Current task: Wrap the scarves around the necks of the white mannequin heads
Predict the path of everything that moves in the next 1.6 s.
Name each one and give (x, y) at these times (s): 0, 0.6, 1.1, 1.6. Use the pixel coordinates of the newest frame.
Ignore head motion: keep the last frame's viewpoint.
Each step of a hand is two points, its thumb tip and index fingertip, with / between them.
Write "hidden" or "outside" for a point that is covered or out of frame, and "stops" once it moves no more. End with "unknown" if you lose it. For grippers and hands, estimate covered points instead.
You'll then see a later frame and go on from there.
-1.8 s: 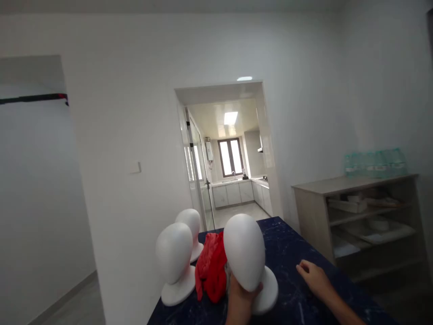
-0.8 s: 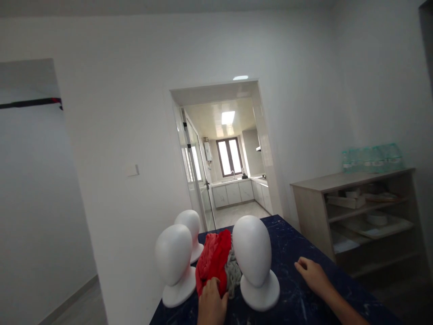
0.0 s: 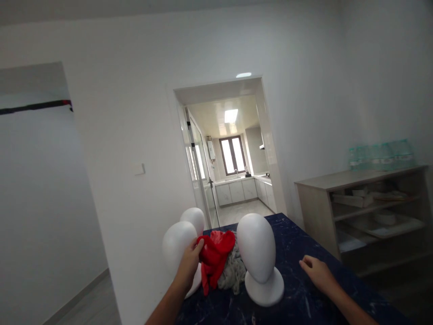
bright red scarf: (215, 255) (210, 266) (216, 279) (207, 284)
left hand: (206, 239)/(208, 241) (198, 238)/(202, 234) (219, 286)/(226, 264) (193, 254)/(196, 253)
right hand: (300, 260)/(305, 270) (301, 256)/(306, 267) (237, 317)/(238, 258) outside

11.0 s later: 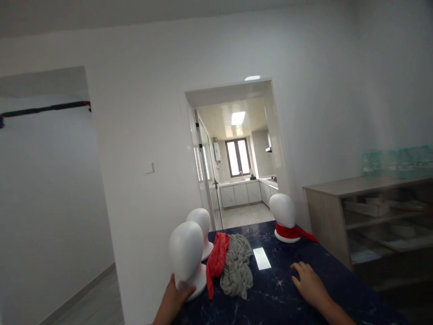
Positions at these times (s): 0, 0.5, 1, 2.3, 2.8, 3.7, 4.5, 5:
white mannequin head: (187, 257) (215, 262) (264, 271) stops
coral red scarf: (216, 258) (216, 258) (216, 258) hidden (210, 254) (223, 252) (245, 240) (248, 234)
right hand: (296, 277)/(291, 271) (296, 276)/(291, 270) (294, 271)/(291, 268) (294, 272)/(292, 268) (295, 268)/(293, 262) (206, 283)/(224, 227) (239, 291)/(237, 272) (241, 269)/(237, 255)

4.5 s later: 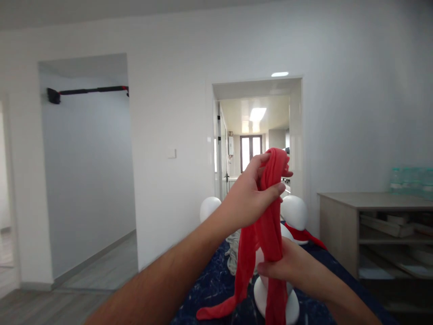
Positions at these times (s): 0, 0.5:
right hand: (258, 266)/(256, 252) (260, 250)/(255, 239)

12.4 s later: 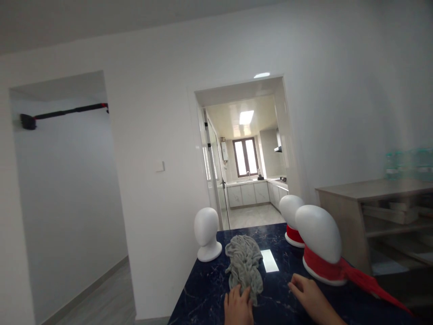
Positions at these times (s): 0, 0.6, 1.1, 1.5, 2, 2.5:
gray scarf: (244, 265) (248, 271) (257, 284) (265, 293) (275, 298) (292, 274)
left hand: (245, 305)/(249, 289) (260, 301)/(254, 286) (269, 318)/(267, 281) (271, 310)/outside (277, 255)/(287, 258) (289, 182)/(294, 173)
right hand: (289, 283)/(293, 293) (285, 291)/(283, 293) (276, 306)/(269, 294) (280, 297)/(285, 299) (293, 291)/(287, 295) (288, 220)/(277, 225)

